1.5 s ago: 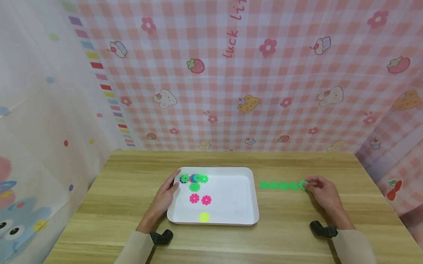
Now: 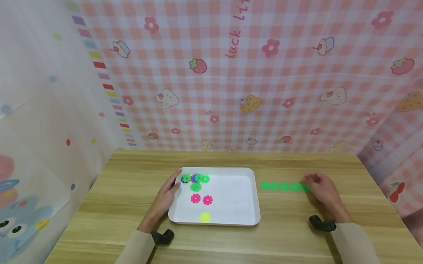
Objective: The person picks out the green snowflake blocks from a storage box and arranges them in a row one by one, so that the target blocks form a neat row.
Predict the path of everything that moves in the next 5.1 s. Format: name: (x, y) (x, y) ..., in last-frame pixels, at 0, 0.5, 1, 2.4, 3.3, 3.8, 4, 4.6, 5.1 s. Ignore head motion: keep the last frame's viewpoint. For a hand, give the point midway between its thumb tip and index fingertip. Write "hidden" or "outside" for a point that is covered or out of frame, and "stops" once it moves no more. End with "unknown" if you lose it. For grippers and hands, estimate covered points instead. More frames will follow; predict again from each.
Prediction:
green snowflake block: (206, 179) (206, 179) (206, 179) (204, 184) (207, 188) (209, 186) (210, 186) (220, 181) (246, 178)
right hand: (297, 175) (264, 161) (232, 165) (205, 181) (206, 185) (208, 183) (209, 181) (218, 177) (244, 173)

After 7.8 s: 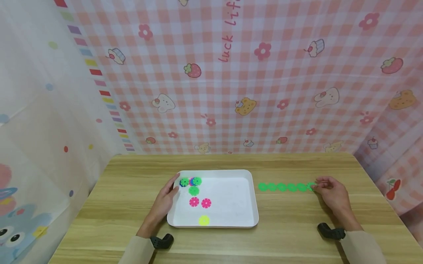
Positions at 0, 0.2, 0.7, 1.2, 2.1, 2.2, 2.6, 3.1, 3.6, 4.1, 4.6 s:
green snowflake block: (197, 181) (197, 181) (197, 181) (197, 181) (197, 181) (196, 181) (198, 183) (198, 187) (198, 186) (205, 184) (224, 178)
right hand: (308, 180) (308, 180) (287, 169) (249, 166) (199, 186) (196, 188) (193, 189) (195, 190) (197, 189) (205, 181) (223, 174)

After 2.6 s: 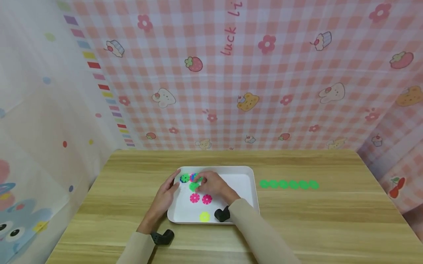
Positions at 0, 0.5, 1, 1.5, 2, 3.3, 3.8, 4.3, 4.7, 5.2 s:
green snowflake block: (199, 179) (198, 183) (199, 182) (206, 180) (225, 174) (323, 174) (324, 181) (323, 183) stops
right hand: (194, 185) (196, 186) (197, 185) (206, 177) (224, 171) (317, 170) (319, 177) (319, 178) (320, 178) (315, 175)

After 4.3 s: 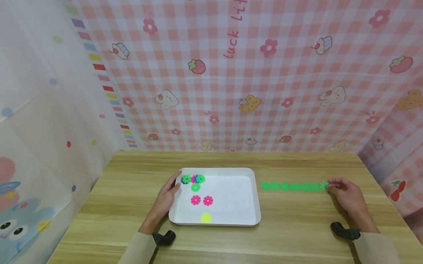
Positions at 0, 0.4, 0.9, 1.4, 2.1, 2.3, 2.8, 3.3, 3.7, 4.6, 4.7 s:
right hand: (320, 181) (320, 181) (316, 177) (273, 170) (218, 172) (208, 175) (202, 176) (201, 178) (201, 179) (193, 181) (193, 181)

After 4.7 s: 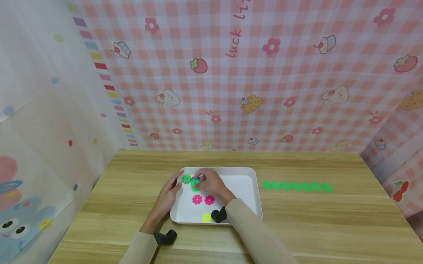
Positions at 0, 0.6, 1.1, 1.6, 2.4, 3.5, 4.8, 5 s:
green snowflake block: (196, 182) (197, 184) (203, 181) (226, 172) (285, 165) (339, 182) (337, 188) (337, 189)
right hand: (194, 181) (196, 183) (201, 180) (223, 169) (280, 161) (331, 177) stops

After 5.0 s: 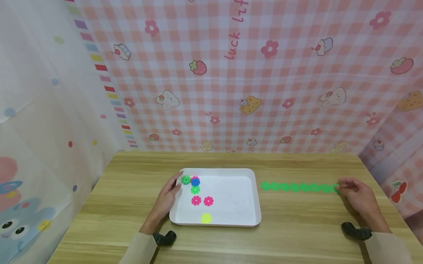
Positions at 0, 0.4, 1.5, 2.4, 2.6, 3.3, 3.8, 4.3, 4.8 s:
green snowflake block: (196, 190) (196, 190) (196, 190) (196, 190) (195, 190) (196, 190) (196, 191) (196, 191) (207, 187)
right hand: (330, 181) (319, 172) (216, 170) (197, 188) (197, 188) (196, 188) (196, 188) (197, 187) (207, 183)

